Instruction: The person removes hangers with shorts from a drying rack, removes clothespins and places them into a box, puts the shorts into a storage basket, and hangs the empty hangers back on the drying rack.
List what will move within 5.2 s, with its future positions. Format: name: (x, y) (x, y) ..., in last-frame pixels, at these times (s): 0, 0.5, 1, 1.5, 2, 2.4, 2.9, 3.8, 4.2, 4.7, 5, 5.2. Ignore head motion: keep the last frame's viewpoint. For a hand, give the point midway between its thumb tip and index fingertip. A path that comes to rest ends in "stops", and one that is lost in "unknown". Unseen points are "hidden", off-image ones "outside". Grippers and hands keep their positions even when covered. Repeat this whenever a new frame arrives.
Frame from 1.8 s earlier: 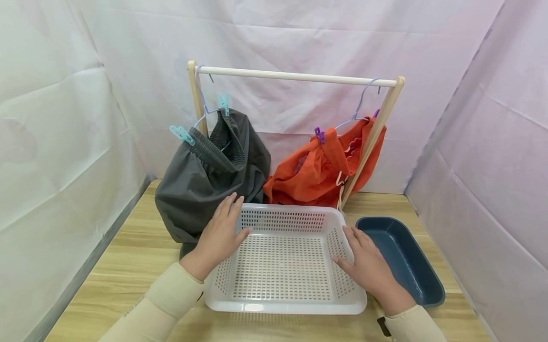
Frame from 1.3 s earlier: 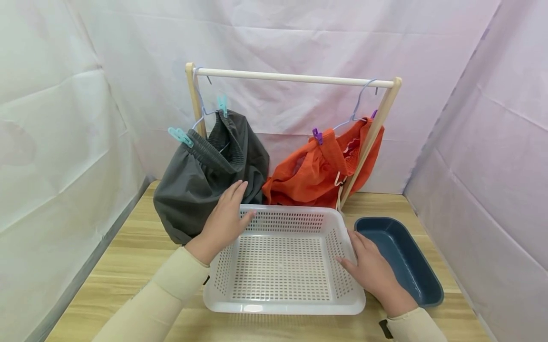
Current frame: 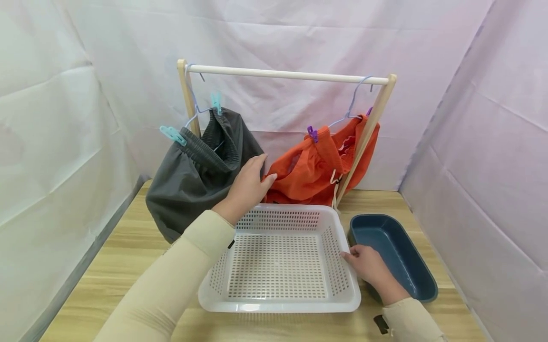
orange shorts: (319, 169) (319, 169) (319, 169) (325, 169) (323, 168) (322, 167) (320, 164) (316, 160) (313, 162) (308, 163) (306, 165) (304, 167)
light blue hanger: (348, 115) (348, 115) (348, 115) (348, 115) (344, 114) (343, 114) (340, 107) (329, 97) (323, 100) (315, 104) (312, 107) (309, 107)
purple clothespin: (370, 111) (370, 111) (370, 111) (370, 111) (368, 112) (367, 112) (366, 107) (361, 93) (358, 94) (351, 98) stops
purple clothespin: (313, 134) (313, 134) (313, 134) (313, 135) (309, 135) (306, 134) (303, 130) (292, 125) (285, 129) (276, 136) (272, 140) (269, 142)
left hand: (271, 166) (282, 156) (302, 157) (302, 154) (296, 152) (295, 152) (292, 149) (282, 145) (275, 148) (266, 155) (262, 160) (259, 162)

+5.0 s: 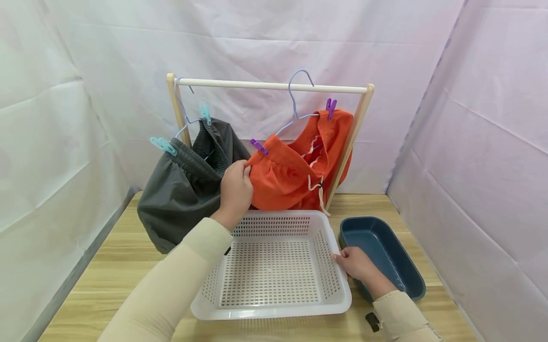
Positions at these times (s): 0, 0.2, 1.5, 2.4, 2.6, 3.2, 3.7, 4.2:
orange shorts: (293, 170) (291, 172) (278, 181) (267, 189) (264, 188) (264, 192) (268, 197) (264, 202)
light blue hanger: (295, 115) (293, 116) (277, 126) (253, 132) (244, 127) (242, 134) (248, 143) (254, 146)
purple clothespin: (330, 108) (330, 109) (322, 119) (310, 123) (306, 118) (309, 126) (315, 139) (321, 147)
purple clothespin: (259, 147) (257, 149) (229, 161) (199, 171) (191, 170) (185, 173) (187, 180) (189, 176)
left hand: (250, 166) (247, 168) (216, 183) (184, 192) (177, 192) (169, 195) stops
right hand: (337, 262) (337, 263) (336, 262) (337, 263) (337, 261) (358, 192) (344, 152) (339, 158)

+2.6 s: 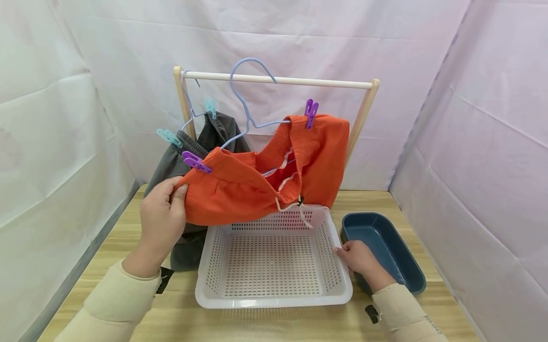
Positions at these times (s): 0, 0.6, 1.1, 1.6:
orange shorts: (268, 181) (268, 185) (272, 191) (269, 195)
light blue hanger: (249, 122) (247, 128) (253, 137) (259, 141)
purple clothespin: (311, 113) (313, 120) (320, 134) (326, 142)
right hand: (339, 256) (360, 188) (348, 148) (343, 154)

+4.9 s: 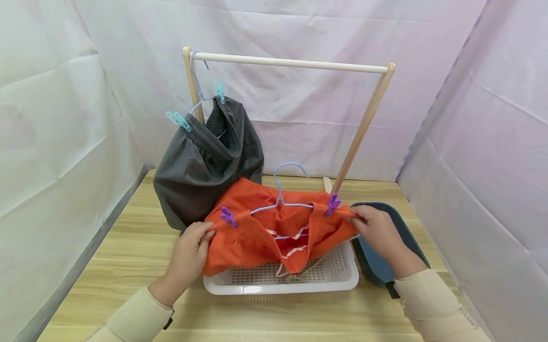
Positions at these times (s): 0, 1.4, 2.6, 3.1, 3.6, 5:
light blue hanger: (280, 199) (286, 211) (288, 215) (287, 218) (286, 219) (286, 223)
purple clothespin: (332, 204) (332, 222) (333, 225) (332, 227) (332, 228) (336, 230)
purple clothespin: (229, 218) (237, 223) (238, 225) (237, 228) (237, 230) (237, 232)
left hand: (213, 233) (221, 236) (220, 234) (221, 237) (223, 241) (222, 242)
right hand: (349, 219) (342, 233) (335, 223) (334, 227) (334, 231) (341, 228)

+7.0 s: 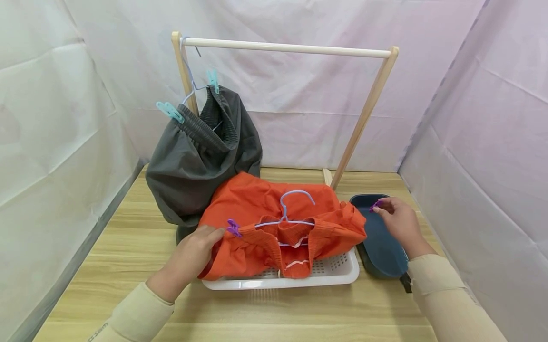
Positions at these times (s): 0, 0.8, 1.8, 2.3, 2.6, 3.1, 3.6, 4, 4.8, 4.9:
purple clothespin: (377, 205) (376, 213) (369, 224) (370, 229) (370, 233) (371, 238) stops
right hand: (379, 205) (377, 217) (370, 233) (369, 232) unknown

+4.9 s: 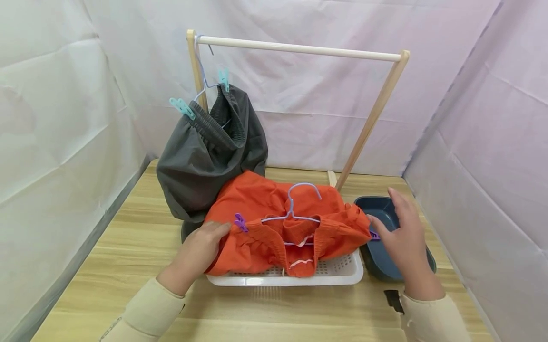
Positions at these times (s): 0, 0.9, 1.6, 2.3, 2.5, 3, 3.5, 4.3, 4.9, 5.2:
right hand: (382, 205) (322, 229) (253, 225) (238, 220) (236, 220) (235, 226) (235, 227) (236, 226) (235, 223) (235, 220)

